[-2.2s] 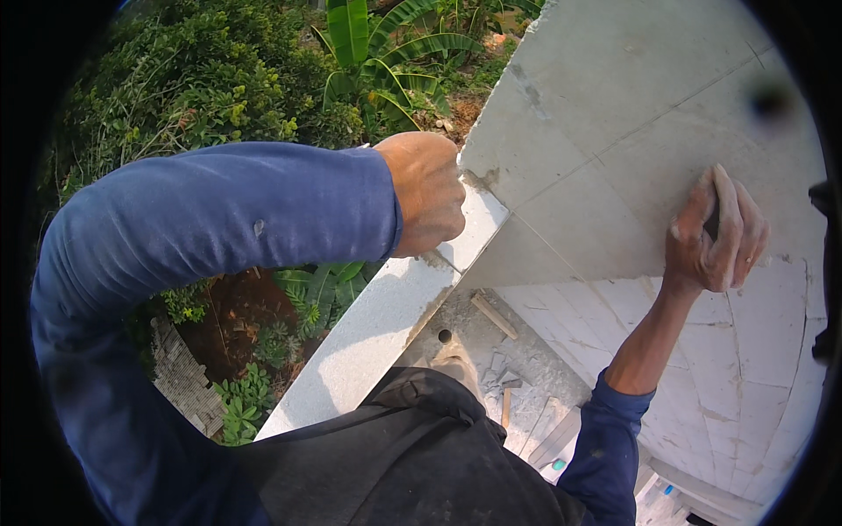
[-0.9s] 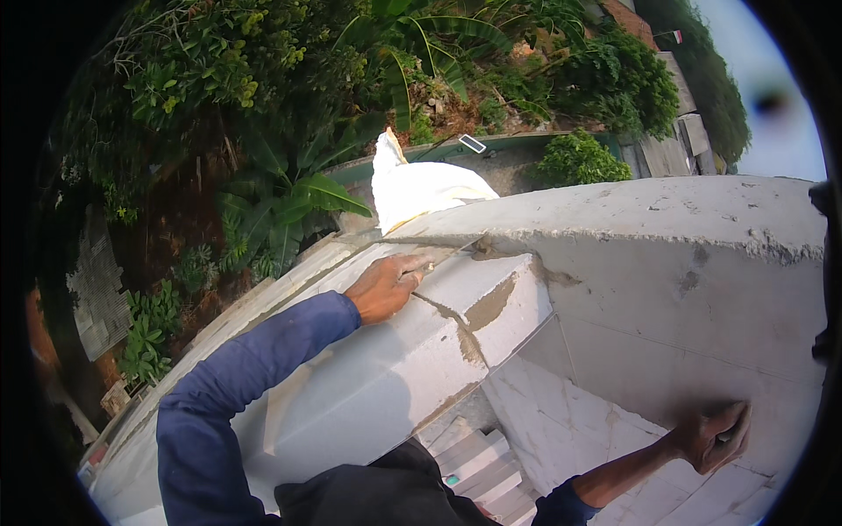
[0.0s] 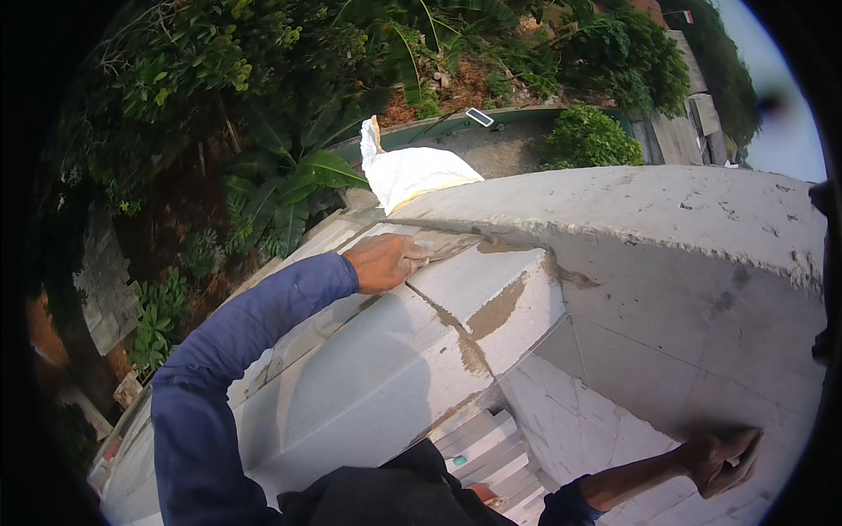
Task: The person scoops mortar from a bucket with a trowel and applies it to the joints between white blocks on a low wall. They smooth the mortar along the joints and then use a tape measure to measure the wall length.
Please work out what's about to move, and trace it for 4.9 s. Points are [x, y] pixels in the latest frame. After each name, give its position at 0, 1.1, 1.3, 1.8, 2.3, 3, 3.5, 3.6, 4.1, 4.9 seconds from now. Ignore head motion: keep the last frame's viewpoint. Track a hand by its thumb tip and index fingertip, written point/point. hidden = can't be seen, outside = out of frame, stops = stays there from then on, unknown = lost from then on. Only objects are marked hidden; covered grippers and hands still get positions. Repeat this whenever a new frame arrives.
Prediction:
metal scraper trowel: [441, 250] [480, 241] [509, 248] [510, 287] [508, 347] [513, 302] [515, 265] [487, 242] [430, 228] [462, 241]
left hand: [407, 265]/[423, 252] [451, 238]/[427, 226] [461, 260]/[443, 241] [385, 287]/[403, 251] [433, 400]/[431, 375] [490, 394]/[481, 382] [448, 294]/[454, 246] [432, 262]/[444, 225] [403, 238]/[410, 235] [442, 267]/[448, 267]
right hand: [741, 440]/[756, 429] [755, 430]/[756, 427] [755, 428]/[757, 427] [754, 427]/[755, 427] [746, 418]/[751, 422] [749, 411]/[754, 420] [744, 419]/[750, 426] [743, 420]/[751, 426] [752, 425]/[755, 424] [754, 429]/[755, 429]

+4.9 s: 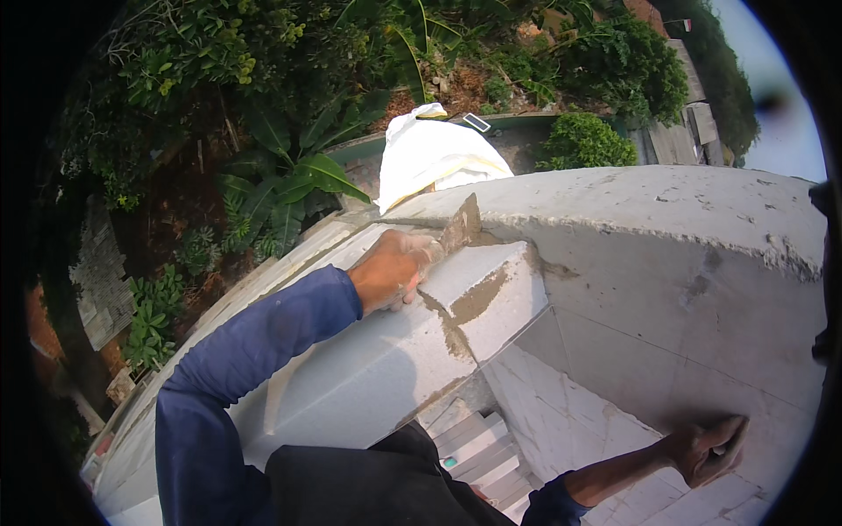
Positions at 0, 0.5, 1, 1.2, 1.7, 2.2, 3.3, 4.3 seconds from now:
metal scraper trowel: [451, 234] [477, 244] [421, 235] [410, 250] [465, 262] [421, 247] [376, 193] [510, 214]
left hand: [431, 258]/[437, 259] [436, 271]/[447, 247] [370, 261]/[393, 236] [367, 275]/[382, 252] [397, 278]/[434, 257] [348, 244]/[393, 238] [322, 222]/[360, 192] [448, 202]/[452, 182]
right hand: [742, 421]/[744, 421] [743, 419]/[744, 420] [743, 424]/[740, 425] [742, 431]/[733, 424] [742, 437]/[746, 437] [736, 427]/[742, 433] [728, 407]/[736, 415] [730, 401]/[738, 405]

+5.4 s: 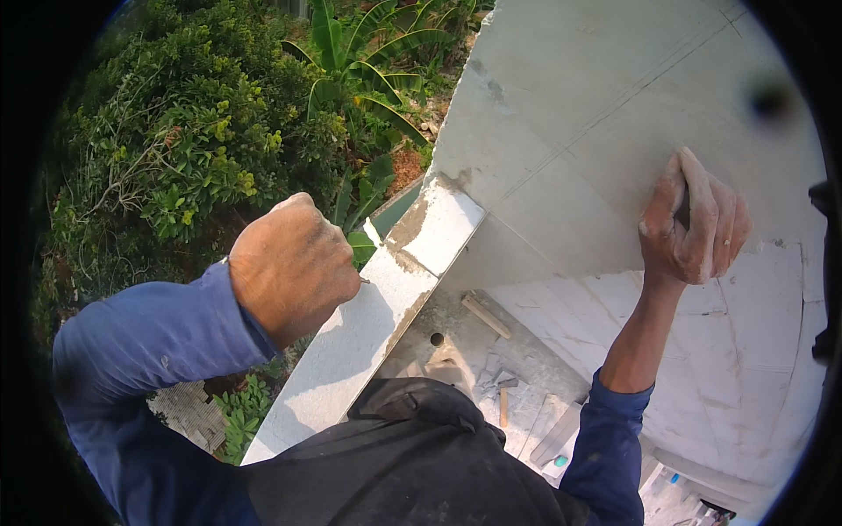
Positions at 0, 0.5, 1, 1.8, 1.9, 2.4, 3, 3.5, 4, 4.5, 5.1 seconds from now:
metal scraper trowel: hidden [379, 201] [401, 209] [406, 203] [442, 236] [564, 510] outside outside [592, 514] [590, 500] [586, 496]
left hand: [310, 281]/[302, 278] [346, 232]/[356, 208] [380, 250]/[383, 222] [363, 272]/[371, 246] [400, 311]/[406, 283] [548, 521]/[549, 518] outside [588, 502]/[588, 494] [601, 493]/[607, 481] [611, 496]/[617, 490] [612, 496]/[617, 491]
right hand: [680, 164]/[679, 152] [699, 178]/[701, 165] [713, 176]/[721, 177] [628, 237]/[639, 232] [608, 284]/[625, 277] outside/[539, 515] outside outside [590, 518]/[589, 517] [585, 504]/[585, 502] [583, 501]/[581, 501]

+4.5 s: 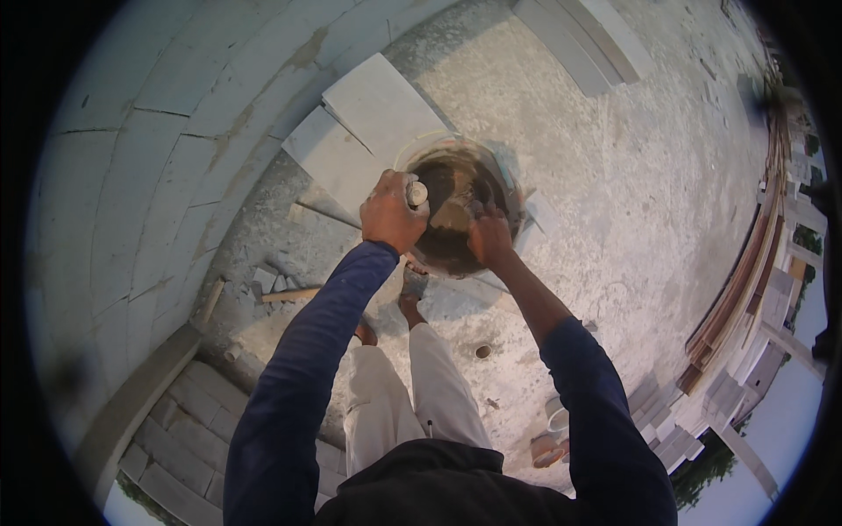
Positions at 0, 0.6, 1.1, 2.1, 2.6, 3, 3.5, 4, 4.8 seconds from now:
metal scraper trowel: [474, 208] [464, 210] [460, 220] [473, 228] [480, 233] [569, 269] [205, 487] [192, 525] outside
mortar tool with pale wooden handle: [417, 195] [422, 188] [425, 188] [434, 186] [412, 190] [412, 191] [412, 191] hidden hidden
left hand: [420, 203]/[409, 181] [425, 198]/[414, 177] [426, 198]/[415, 176] [434, 203]/[422, 175] [419, 206]/[401, 175] [356, 285]/[348, 264] [237, 521]/[214, 497] outside outside
right hand: [472, 228]/[475, 221] [471, 222]/[475, 223] [455, 233]/[465, 226] [456, 218]/[456, 211] [521, 224]/[506, 216] [599, 327]/[582, 289] [259, 495]/[233, 472] outside/[210, 519] [146, 485]/[142, 474]

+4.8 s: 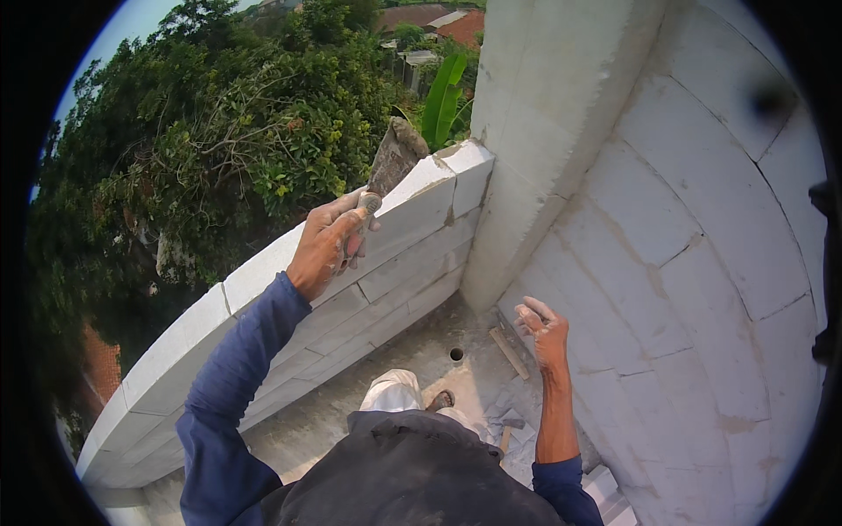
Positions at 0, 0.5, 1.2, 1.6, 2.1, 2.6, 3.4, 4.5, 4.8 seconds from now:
metal scraper trowel: [388, 171] [417, 121] [447, 153] [454, 157] [456, 158] [455, 154] [450, 166] [437, 136] [448, 146]
left hand: [363, 211]/[377, 202] [396, 137]/[406, 131] [430, 163]/[441, 162] [437, 168]/[447, 165] [439, 168]/[450, 168] [435, 163]/[449, 166] [429, 175]/[440, 176] [415, 144]/[429, 143] [425, 155]/[437, 149]
right hand: [524, 311]/[525, 302] [574, 207]/[589, 202] [580, 55]/[580, 47] [576, 51]/[579, 45] [585, 55]/[587, 52] [581, 51]/[581, 45] [556, 56]/[582, 45] [583, 57]/[583, 52] [581, 61]/[582, 55]

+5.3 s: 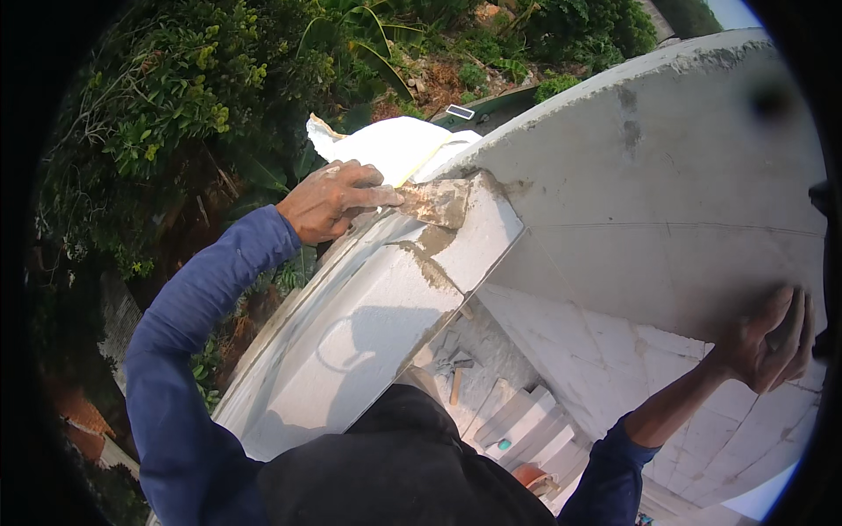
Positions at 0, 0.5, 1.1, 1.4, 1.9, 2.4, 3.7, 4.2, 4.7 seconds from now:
metal scraper trowel: [424, 201] [371, 154] [393, 229] [331, 170] [455, 221] hidden [453, 182] [431, 198] [432, 186]
left hand: [350, 208]/[394, 196] [334, 180]/[332, 185] [371, 215]/[346, 222] [319, 154]/[287, 159] [425, 176]/[422, 168] [403, 228]/[392, 229] [417, 239]/[429, 203] [381, 224]/[411, 198] [396, 230]/[410, 195]
right hand: [780, 288]/[792, 292] [784, 280]/[791, 284] [785, 282]/[792, 286] [779, 279]/[786, 285] [779, 267]/[786, 272] [782, 271]/[791, 278] [787, 282]/[788, 285] [788, 281]/[790, 284] [791, 288]/[793, 292]

